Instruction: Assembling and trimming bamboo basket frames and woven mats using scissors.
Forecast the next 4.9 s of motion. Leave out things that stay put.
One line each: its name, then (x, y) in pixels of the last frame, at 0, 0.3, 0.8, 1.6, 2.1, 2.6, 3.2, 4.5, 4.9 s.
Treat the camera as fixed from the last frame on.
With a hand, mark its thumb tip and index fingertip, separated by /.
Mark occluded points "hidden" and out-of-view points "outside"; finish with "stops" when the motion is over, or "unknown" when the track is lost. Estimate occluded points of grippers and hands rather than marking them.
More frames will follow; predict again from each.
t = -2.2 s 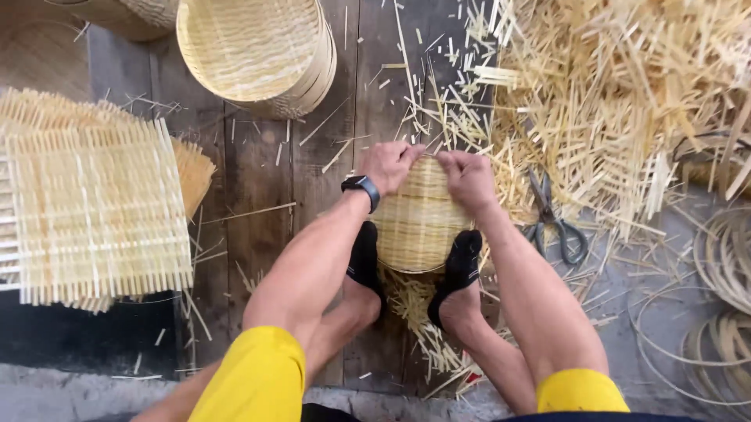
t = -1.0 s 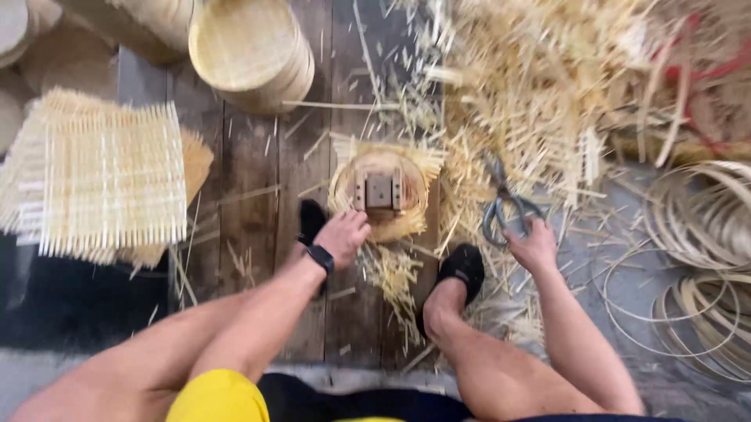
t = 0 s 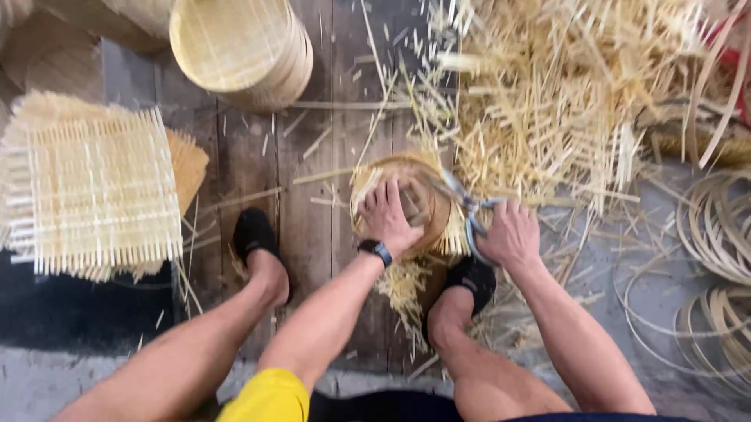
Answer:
round wooden mold with block handle: (404, 203) (405, 212) (411, 218) (410, 221) (400, 216) stops
round woven bamboo tray: (404, 204) (405, 213) (411, 218) (410, 221) (400, 216) stops
left hand: (421, 231)/(393, 177) (417, 235)/(400, 180) (410, 248)/(420, 193) (397, 249)/(436, 202) (386, 235)/(438, 214) (407, 245)/(393, 186) (393, 249)/(430, 201) (418, 255)/(431, 207) (414, 256)/(429, 213)
right hand: (475, 229)/(501, 209) (479, 223)/(509, 213) (474, 219)/(504, 206) (478, 215)/(504, 210) (492, 210)/(504, 210) (488, 215)/(508, 204) (471, 213)/(500, 197) (473, 220)/(503, 201) (480, 217)/(498, 206)

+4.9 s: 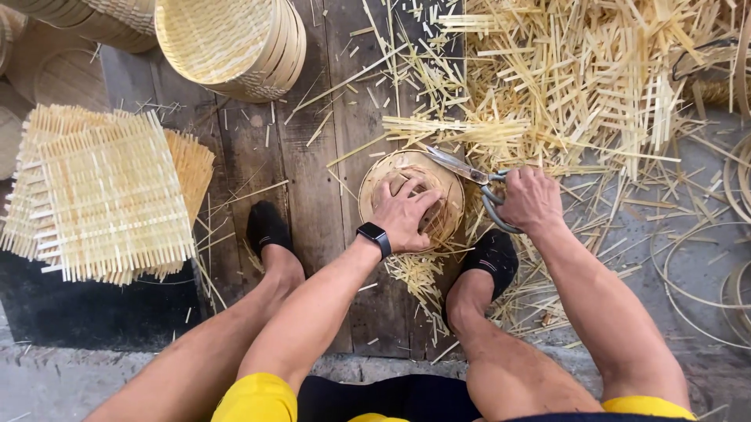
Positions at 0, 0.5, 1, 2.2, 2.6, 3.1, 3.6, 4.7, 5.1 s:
large metal scissors: (483, 179) (538, 163) (547, 167) stops
round wooden mold with block handle: (412, 200) (414, 204) (425, 208) (410, 199) (442, 200) (513, 204) (506, 206) (415, 200) (409, 183)
round woven bamboo tray: (412, 200) (414, 205) (424, 209) (410, 196) (434, 179) (394, 190) (388, 117) (220, 25) (220, 25)
square woven bamboo mat: (116, 196) (116, 196) (116, 196) (116, 196) (116, 196) (116, 196) (116, 196) (116, 196) (100, 214)
left hand: (425, 240)/(438, 194) (401, 153)/(395, 148) (418, 154)/(409, 147) (376, 213)/(379, 215) (393, 197)/(406, 175) (359, 160)/(346, 152) (368, 189)/(379, 180) (394, 195)/(397, 190) (191, 189)/(139, 171)
right hand: (496, 194)/(517, 180) (519, 204)/(567, 174) (472, 199)/(483, 198) (457, 220)/(473, 205) (435, 221)/(469, 192) (533, 228)/(524, 200) (527, 229)/(522, 201) (466, 215)/(429, 192) (447, 209)/(440, 211)

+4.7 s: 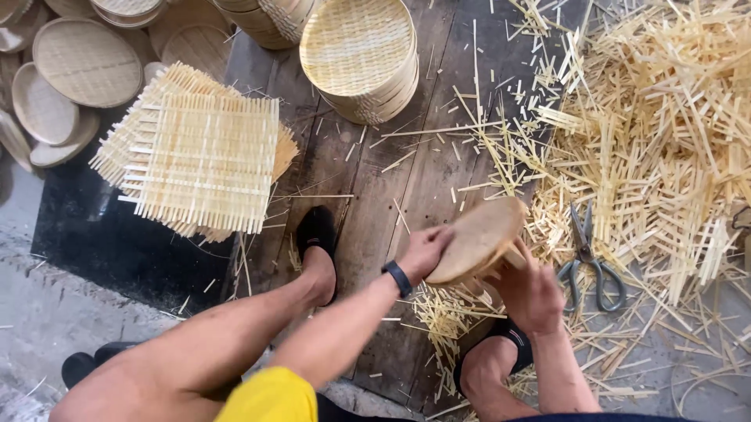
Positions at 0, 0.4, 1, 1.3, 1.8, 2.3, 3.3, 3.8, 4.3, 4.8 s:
round wooden mold with block handle: (478, 243) (469, 227) hidden hidden hidden hidden hidden hidden hidden hidden
square woven bamboo mat: (208, 162) (200, 156) (491, 227) (492, 226) (491, 218) (494, 223) stops
thin bamboo hoop: hidden hidden hidden hidden hidden outside (519, 187) (525, 245) (544, 334) (525, 239)
left hand: (452, 232)/(454, 229) (281, 163)/(252, 133) (451, 280)/(485, 273) (436, 220)/(420, 188) (420, 209)/(414, 195) (384, 191)/(358, 165) (539, 234)/(543, 224) (577, 224)/(543, 250) (525, 188)/(512, 250) (462, 171)/(473, 189)
right hand: (539, 271)/(501, 240) (497, 262)/(487, 262) (546, 250)/(532, 243) (512, 249)/(523, 242) (581, 267)/(600, 270) (689, 403)/(688, 398) (533, 277)/(597, 248) (544, 272)/(561, 255) (534, 260)/(527, 245) (677, 237)/(632, 249)

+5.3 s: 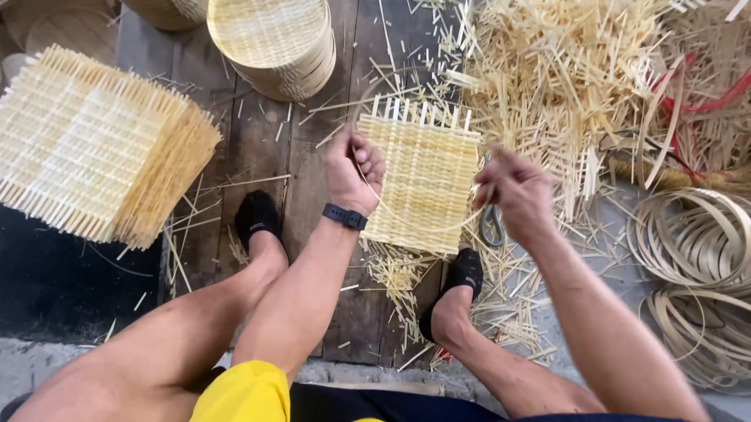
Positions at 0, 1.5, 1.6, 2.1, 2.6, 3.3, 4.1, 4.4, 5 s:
large metal scissors: (492, 219) (492, 219) (492, 219) (492, 219) (492, 219) (492, 219) (490, 189) (483, 208) (460, 214)
round wooden mold with block handle: hidden hidden hidden hidden hidden hidden (383, 177) (383, 184) (398, 184)
square woven bamboo mat: (419, 179) (419, 179) (419, 179) (419, 179) (420, 174) (408, 180) (393, 176) (392, 181) (406, 180)
thin bamboo hoop: (417, 164) (401, 185) (401, 188) (403, 191) (407, 193) (401, 198) (378, 179) (375, 189) (388, 191)
left hand: (349, 123)/(357, 145) (352, 185)/(346, 183) (353, 183)/(346, 179) (355, 179)/(348, 175) (403, 139)/(404, 136) (402, 126)/(398, 139) (364, 218)/(363, 189) (400, 205)/(385, 147) (413, 227)/(411, 161)
right hand: (497, 161)/(495, 141) (450, 194)/(458, 189) (450, 193)/(457, 188) (450, 195)/(459, 191) (366, 220)/(381, 179) (430, 137)/(426, 153) (480, 223)/(506, 206) (477, 235)/(486, 227) (441, 217)/(443, 229)

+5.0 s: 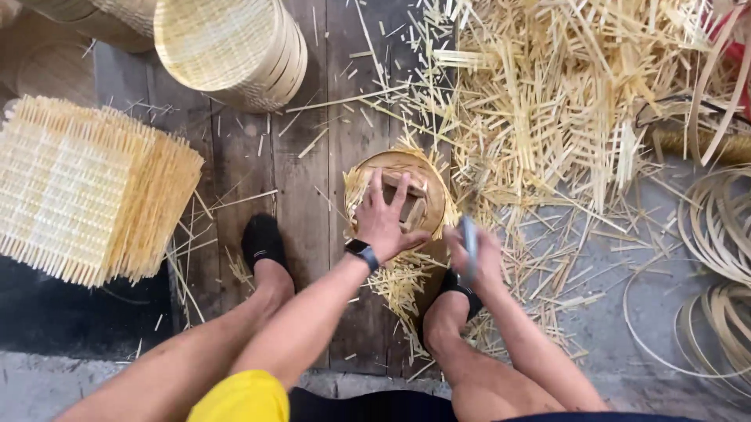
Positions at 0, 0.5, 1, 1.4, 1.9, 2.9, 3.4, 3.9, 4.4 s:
large metal scissors: (468, 229) (472, 220) (472, 209) (465, 198) (465, 206) (471, 205) (454, 205) stops
round wooden mold with block handle: (399, 199) (400, 211) (410, 219) (407, 220) (401, 213) (397, 212) (401, 224) stops
square woven bamboo mat: (399, 200) (400, 211) (410, 219) (407, 219) (401, 213) (397, 212) (401, 223) stops
thin bamboo hoop: (399, 199) (400, 211) (410, 219) (407, 220) (401, 213) (397, 212) (401, 224) stops
left hand: (421, 243)/(408, 175) (409, 245)/(428, 192) (402, 253)/(440, 207) (387, 249)/(437, 220) (412, 238)/(396, 178) (405, 247)/(398, 183) (394, 254)/(416, 198) (400, 252)/(417, 206) (391, 251)/(421, 213)
right hand: (447, 232)/(453, 243) (468, 238)/(501, 226) (476, 215)/(501, 212) (478, 212)/(499, 203) (469, 217)/(497, 211) (480, 216)/(503, 210) (460, 217)/(491, 197) (468, 224)/(491, 194) (480, 215)/(492, 210)

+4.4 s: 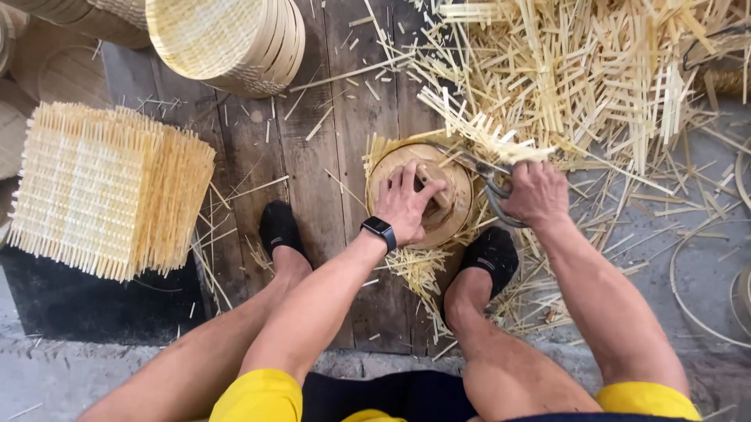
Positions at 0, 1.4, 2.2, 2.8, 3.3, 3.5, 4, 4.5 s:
large metal scissors: (487, 172) (507, 172) (503, 171) (488, 170) (485, 169) (487, 171) (556, 232) (568, 132)
round wooden mold with block handle: (419, 195) (429, 193) (424, 199) (427, 205) (423, 206) (422, 208) (404, 185) (414, 197)
square woven bamboo mat: (419, 195) (429, 193) (424, 199) (427, 205) (423, 206) (422, 208) (404, 185) (414, 197)
thin bamboo hoop: (419, 195) (429, 193) (424, 199) (427, 205) (423, 206) (422, 208) (404, 185) (415, 197)
left hand: (412, 227)/(442, 186) (459, 221)/(428, 167) (430, 235)/(447, 189) (428, 240)/(451, 175) (413, 246)/(459, 201) (407, 244)/(460, 206) (434, 194)/(389, 154) (409, 140)/(399, 123)
right hand: (510, 184)/(524, 178) (516, 187)/(544, 167) (530, 181)/(543, 177) (496, 187)/(527, 161) (494, 187)/(523, 162) (515, 182)/(525, 182) (551, 253)/(564, 253) (567, 168)/(605, 148)

